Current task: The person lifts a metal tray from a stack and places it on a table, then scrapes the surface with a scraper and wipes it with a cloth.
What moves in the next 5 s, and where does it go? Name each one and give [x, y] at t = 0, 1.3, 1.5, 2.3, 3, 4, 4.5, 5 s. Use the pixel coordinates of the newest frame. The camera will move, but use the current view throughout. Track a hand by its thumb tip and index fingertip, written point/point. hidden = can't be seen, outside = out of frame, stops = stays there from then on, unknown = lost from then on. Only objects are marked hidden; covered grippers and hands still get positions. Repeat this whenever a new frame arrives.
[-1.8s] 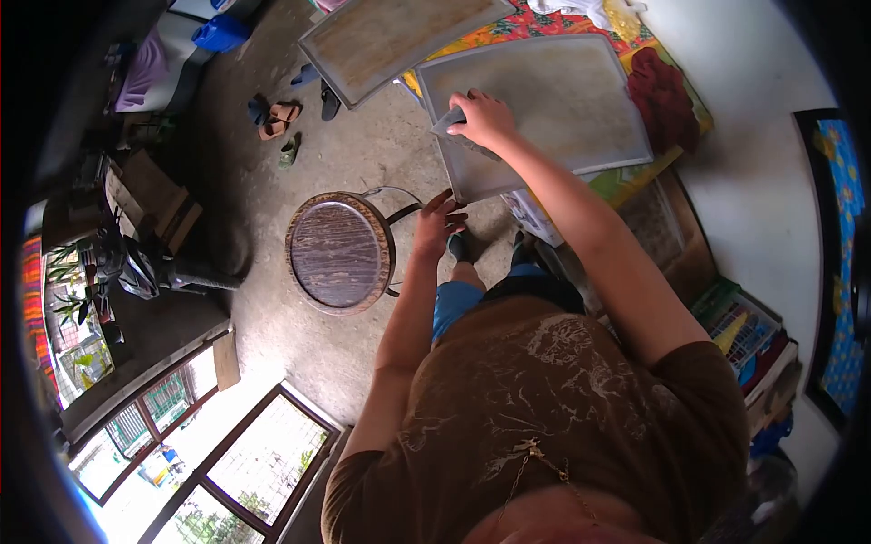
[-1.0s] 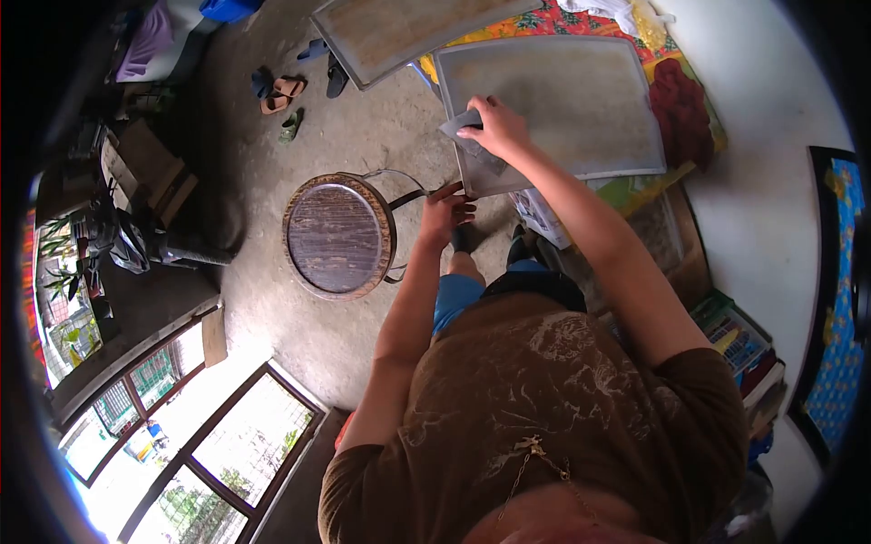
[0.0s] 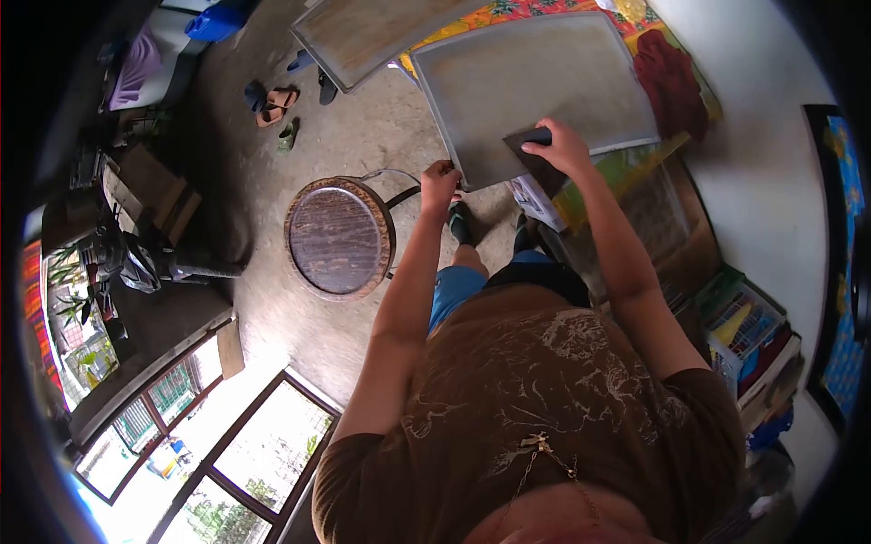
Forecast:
dark metal scraper: [536, 158] [530, 158] [530, 158] [482, 137] [382, 61] [427, 140] [478, 65] [548, 81]
left hand: [456, 169]/[459, 167] [447, 140]/[451, 147] [449, 141]/[453, 149] [477, 186]/[456, 138] [379, 71]/[379, 73] [413, 148]/[412, 151] [479, 63]/[475, 63] [559, 82]/[553, 84]
right hand: [527, 147]/[540, 127] [524, 145]/[539, 127] [524, 145]/[540, 127] [497, 122]/[507, 110] [549, 128]/[571, 113] [553, 128]/[573, 114] [650, 71]/[679, 66] [682, 84]/[690, 76]

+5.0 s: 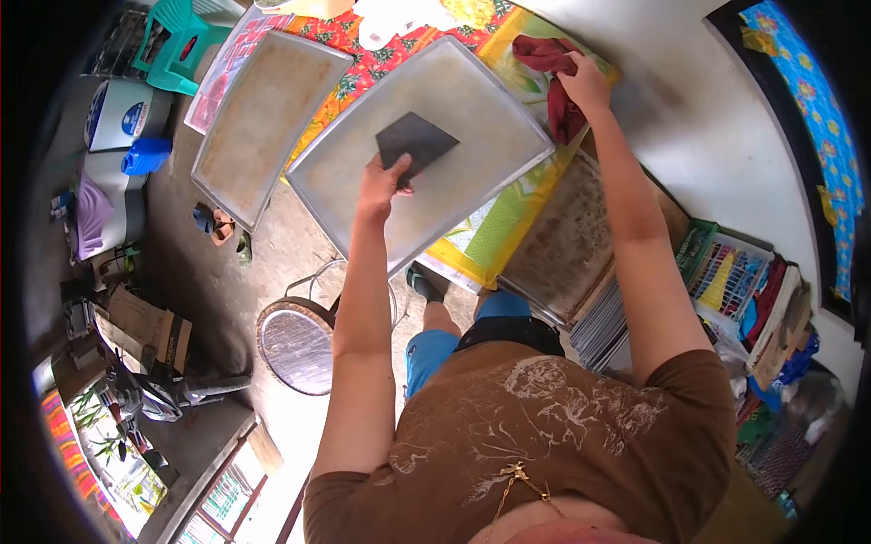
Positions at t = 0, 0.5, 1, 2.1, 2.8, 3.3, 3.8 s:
dark metal scraper: [414, 144] [492, 144] [496, 146] [407, 204] [542, 85] [553, 81] [553, 81]
dark red cloth: [555, 79] [554, 96] [555, 93] [552, 86] [635, 106] [471, 76] [402, 97]
left hand: [408, 155]/[408, 156] [492, 159]/[485, 161] [496, 160]/[490, 165] [403, 216]/[403, 221] [537, 97]/[526, 97] [344, 249]/[311, 246] [352, 256]/[333, 244]
right hand: [554, 72]/[560, 57] [534, 105]/[541, 85] [534, 103]/[542, 86] [539, 102]/[543, 84] [644, 112]/[659, 97] [463, 57]/[472, 38] [365, 113]/[384, 87]

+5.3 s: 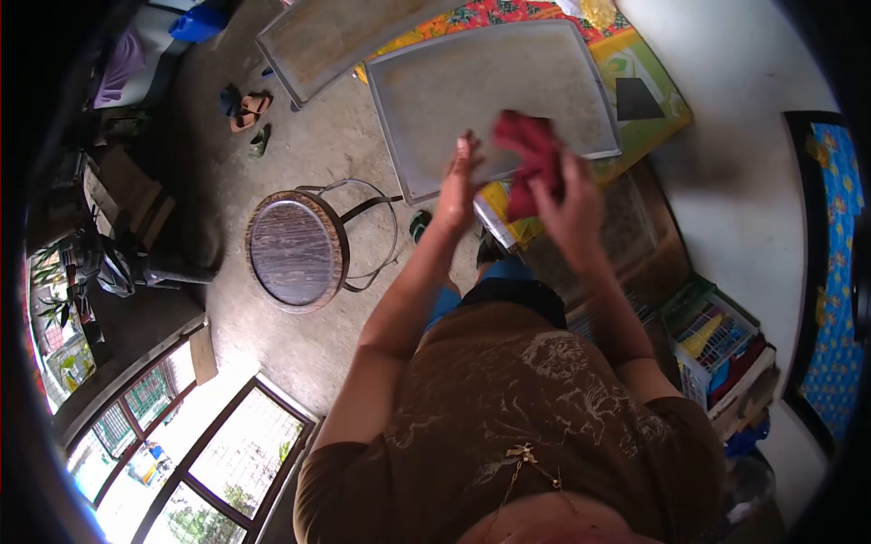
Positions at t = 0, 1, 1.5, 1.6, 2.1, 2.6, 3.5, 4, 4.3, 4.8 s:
dark red cloth: [529, 159] [409, 85] [484, 182] [476, 172] [554, 161] [515, 122] [566, 58] [615, 192] [624, 180] [647, 155]
left hand: [460, 145]/[473, 138] [350, 193]/[392, 194] [363, 183]/[396, 189] [366, 178]/[393, 183] [410, 178]/[409, 168] [379, 155]/[396, 153] [399, 158]/[407, 170] [398, 152]/[396, 159] [525, 158]/[506, 136] [591, 171]/[601, 156]
right hand: [534, 179]/[554, 143] [378, 104]/[383, 84] [469, 197]/[470, 187] [459, 190]/[456, 171] [545, 159]/[555, 134] [517, 146]/[529, 111] [541, 42]/[551, 34] [632, 177]/[640, 178] [636, 183]/[636, 179] [688, 140]/[685, 142]

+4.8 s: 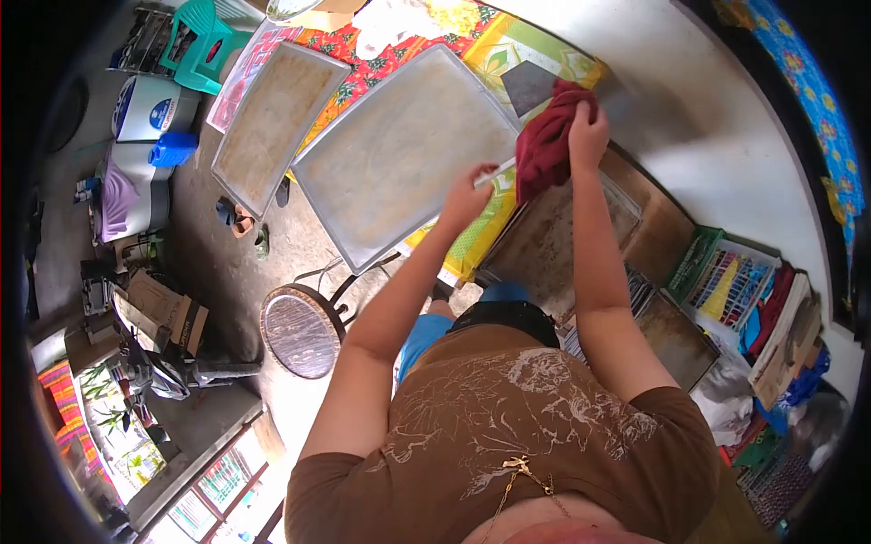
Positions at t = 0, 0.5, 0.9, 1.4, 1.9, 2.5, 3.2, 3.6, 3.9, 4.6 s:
dark metal scraper: [528, 86] [528, 86] [512, 75] [399, 111] [398, 152] [376, 166] [373, 164] [380, 169] [408, 155] [458, 132]
dark red cloth: [548, 139] [556, 118] [554, 99] stops
left hand: [488, 188]/[495, 166] [528, 95]/[495, 65] [520, 91]/[500, 70] [385, 121]/[379, 112] [393, 173]/[391, 162] [370, 178]/[372, 174] [373, 175]/[375, 169] [375, 178]/[377, 174] [403, 166]/[406, 160] [455, 146]/[456, 143]
right hand: [581, 99]/[586, 101] [559, 100]/[582, 103] [532, 97]/[536, 75] [536, 97]/[548, 81] stops

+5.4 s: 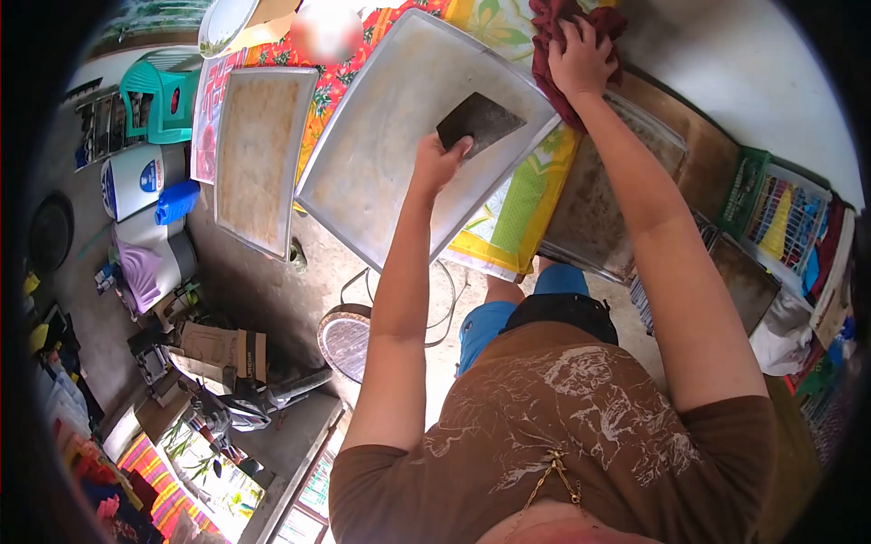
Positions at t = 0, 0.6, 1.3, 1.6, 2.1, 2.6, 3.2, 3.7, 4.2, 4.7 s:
dark metal scraper: [479, 124] [470, 133] [473, 130] [432, 105] [420, 107] [442, 107] [454, 97] [475, 102] [407, 76] [390, 83]
left hand: [469, 140]/[470, 142] [461, 151]/[459, 147] [459, 151]/[457, 148] [424, 116]/[421, 112] [420, 120]/[418, 113] [437, 123]/[435, 121] [455, 117]/[451, 110] [456, 117]/[451, 116] [403, 90]/[401, 87] [389, 94]/[385, 89]

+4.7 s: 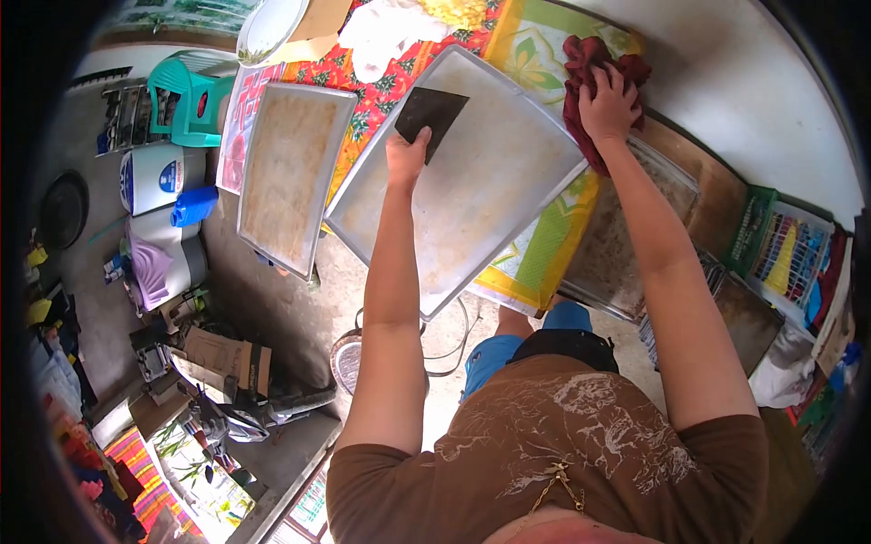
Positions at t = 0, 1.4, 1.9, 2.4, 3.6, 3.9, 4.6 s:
dark metal scraper: [430, 117] [443, 100] [459, 114] [473, 121] [432, 93] [422, 91] [456, 104]
left hand: [429, 128]/[425, 122] [437, 113]/[433, 116] [454, 126]/[454, 123] [462, 134]/[462, 127] [427, 103]/[425, 107] [428, 102]/[426, 102] [449, 116]/[446, 112]

